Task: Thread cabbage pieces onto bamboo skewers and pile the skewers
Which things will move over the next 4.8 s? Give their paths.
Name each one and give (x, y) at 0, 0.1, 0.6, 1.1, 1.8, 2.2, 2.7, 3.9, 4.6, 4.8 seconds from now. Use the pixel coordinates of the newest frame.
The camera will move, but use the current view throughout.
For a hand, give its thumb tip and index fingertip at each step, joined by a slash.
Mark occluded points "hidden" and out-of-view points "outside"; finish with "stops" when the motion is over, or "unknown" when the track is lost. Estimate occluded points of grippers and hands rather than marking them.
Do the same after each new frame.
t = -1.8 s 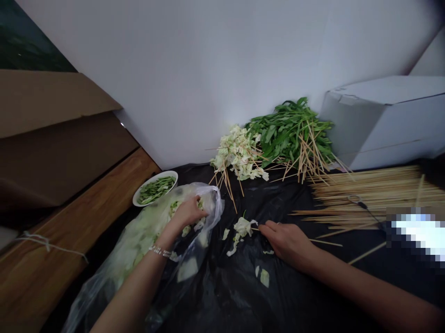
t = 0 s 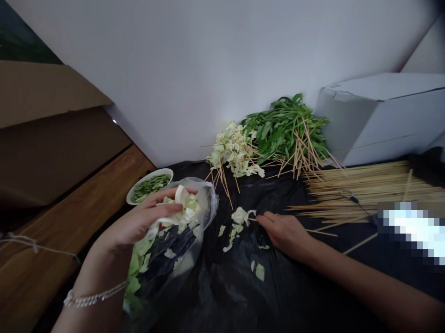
bamboo skewer with cabbage: (250, 219) (256, 206) (267, 192) (267, 192) (270, 189) (261, 205) (260, 206) (257, 210) stops
handful of cabbage pieces: (182, 208) (201, 211) (259, 239) (254, 239) (246, 238) stops
white cabbage piece: hidden hidden hidden hidden (244, 202) (234, 196) (236, 196) (240, 202) stops
left hand: (185, 207)/(195, 194) (204, 215)/(213, 199) (260, 258)/(264, 219) (281, 266)/(283, 244) (237, 200)/(245, 197) (229, 197)/(232, 197) (231, 199)/(233, 194) (231, 200)/(233, 197) (235, 202)/(237, 200) (235, 204)/(238, 200)
right hand: (269, 224)/(260, 224) (272, 214)/(264, 212) (277, 198)/(271, 198) (277, 197)/(270, 197) (279, 195)/(271, 195) (270, 208)/(262, 205) (268, 211)/(260, 210) (265, 214)/(260, 218) (265, 215)/(263, 221) (265, 214)/(264, 222)

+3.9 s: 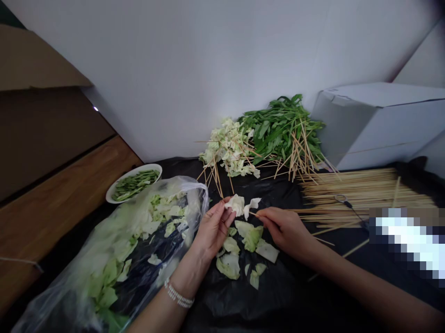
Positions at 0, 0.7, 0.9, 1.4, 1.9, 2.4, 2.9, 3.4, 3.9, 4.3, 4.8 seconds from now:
bamboo skewer with cabbage: (253, 214) (257, 216) (255, 216) (260, 205) (262, 203) (267, 197) (257, 216) (265, 208) (265, 206) (256, 214) (261, 201)
white cabbage piece: (234, 204) (237, 206) (237, 206) (242, 197) (244, 194) (250, 185) (237, 205) (249, 189) (249, 188) (240, 199) (244, 192)
pale green cabbage piece: (249, 234) (249, 234) (249, 234) (249, 234) (248, 226) (249, 216) (249, 230) (254, 226) (258, 229) (244, 225) (228, 205)
left hand: (226, 202)/(228, 199) (230, 205)/(232, 202) (231, 207)/(233, 202) (239, 211)/(240, 205) (240, 222)/(243, 218) (248, 218)/(245, 214) (258, 231)/(253, 227) (246, 216)/(242, 217) (259, 232)/(253, 216) (262, 234)/(252, 217) (232, 207)/(228, 205)
right hand: (261, 218)/(255, 222) (262, 219)/(259, 226) (262, 219)/(260, 227) (268, 211)/(264, 217) (270, 207)/(265, 211) (265, 207)/(263, 205) (254, 229)/(258, 230) (258, 217)/(258, 219) (259, 215)/(256, 215) (254, 227)/(246, 220) (265, 209)/(257, 208)

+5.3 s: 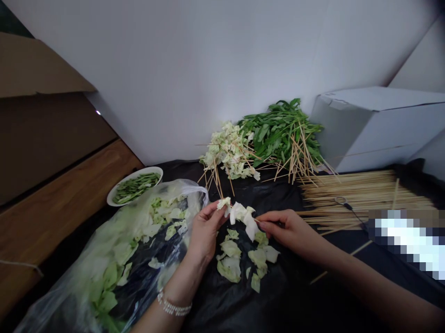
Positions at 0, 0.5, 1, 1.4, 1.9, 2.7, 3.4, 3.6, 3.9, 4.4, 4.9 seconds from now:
bamboo skewer with cabbage: (254, 219) (255, 219) (256, 220) (257, 219) (259, 219) (250, 215) (231, 211) (234, 207) (351, 132) (351, 117) (226, 129)
pale green cabbage piece: (224, 203) (231, 205) (232, 208) (235, 209) (237, 211) (225, 205) (193, 198) (194, 203) (404, 89) (383, 83) (213, 114)
left hand: (228, 206)/(225, 203) (232, 210)/(231, 203) (230, 211)/(230, 207) (229, 213)/(232, 209) (230, 215)/(234, 211) (231, 209)/(227, 195) (230, 209)/(231, 212) (237, 213)/(234, 203) (301, 316)/(304, 294) (302, 328)/(293, 309) (304, 326)/(296, 307)
right hand: (257, 225)/(252, 231) (257, 225)/(250, 229) (257, 225)/(251, 229) (258, 225)/(252, 231) (261, 223)/(254, 230) (258, 223)/(250, 225) (260, 225)/(259, 233) (269, 213)/(267, 222) (297, 175)/(291, 184) (310, 160)/(311, 170) (239, 146)/(238, 150)

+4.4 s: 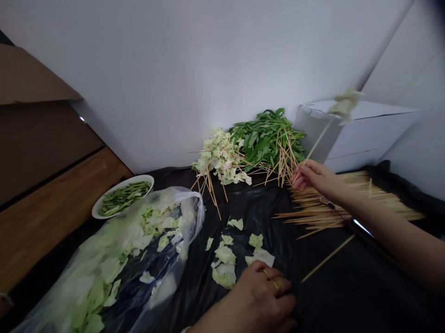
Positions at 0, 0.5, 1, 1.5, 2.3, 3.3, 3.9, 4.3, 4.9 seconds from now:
bamboo skewer with cabbage: (327, 128) (218, 137) (218, 144) (216, 148) stops
bamboo skewer: hidden hidden hidden (307, 212) (275, 201) (268, 217) (265, 220) (266, 223) (269, 234)
pale green cabbage piece: (349, 100) (205, 124) hidden hidden hidden hidden hidden hidden hidden
curled white cabbage piece: hidden hidden hidden (264, 257) hidden (239, 225) (230, 218) (232, 219) (249, 230)
left hand: (298, 329)/(289, 311) (299, 327)/(291, 308) (297, 324)/(295, 302) (296, 315)/(296, 301) (271, 267)/(280, 267) (239, 225)/(238, 229) (230, 217)/(230, 216) (233, 220)/(230, 217) (251, 236)/(245, 229)
right hand: (296, 165)/(298, 174) (231, 153)/(230, 157) (232, 157)/(227, 156) (299, 210)/(301, 215) (270, 202)/(259, 206) (270, 220)/(258, 212) (271, 222)/(256, 215) (270, 225)/(255, 218) (262, 237)/(251, 233)

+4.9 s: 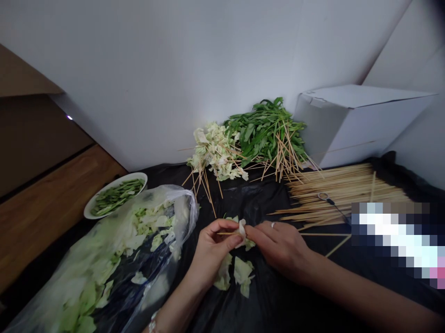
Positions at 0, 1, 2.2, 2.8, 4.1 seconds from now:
bamboo skewer: (263, 234) (259, 218) (261, 236) (261, 219) (254, 219)
curled white cabbage piece: (242, 229) (240, 217) (245, 234) (246, 212) (238, 217)
pale cabbage piece: hidden (221, 251) (234, 231) (236, 220) (217, 204)
left hand: (243, 238)/(237, 229) (224, 253)/(225, 250) (257, 252)/(244, 236) (233, 231)/(232, 226) (221, 217)/(212, 210)
right hand: (256, 238)/(244, 233) (262, 221)/(252, 218) (253, 238)/(254, 245) (259, 222)/(257, 227) (258, 223)/(249, 219)

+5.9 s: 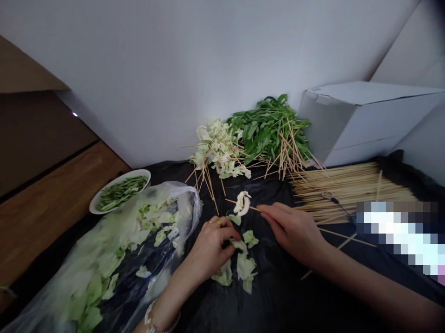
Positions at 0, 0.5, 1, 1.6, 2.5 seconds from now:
curled white cabbage piece: (245, 204) (242, 210) (241, 213) (241, 212) (245, 199)
pale cabbage piece: (240, 202) (236, 211) (235, 212) (236, 211) (240, 196)
pale cabbage piece: (238, 244) (215, 209) (217, 208) (221, 208) (234, 195)
left hand: (232, 243)/(242, 241) (219, 211)/(217, 209) (220, 211)/(219, 212) (222, 213)/(214, 212) (228, 228)/(239, 228)

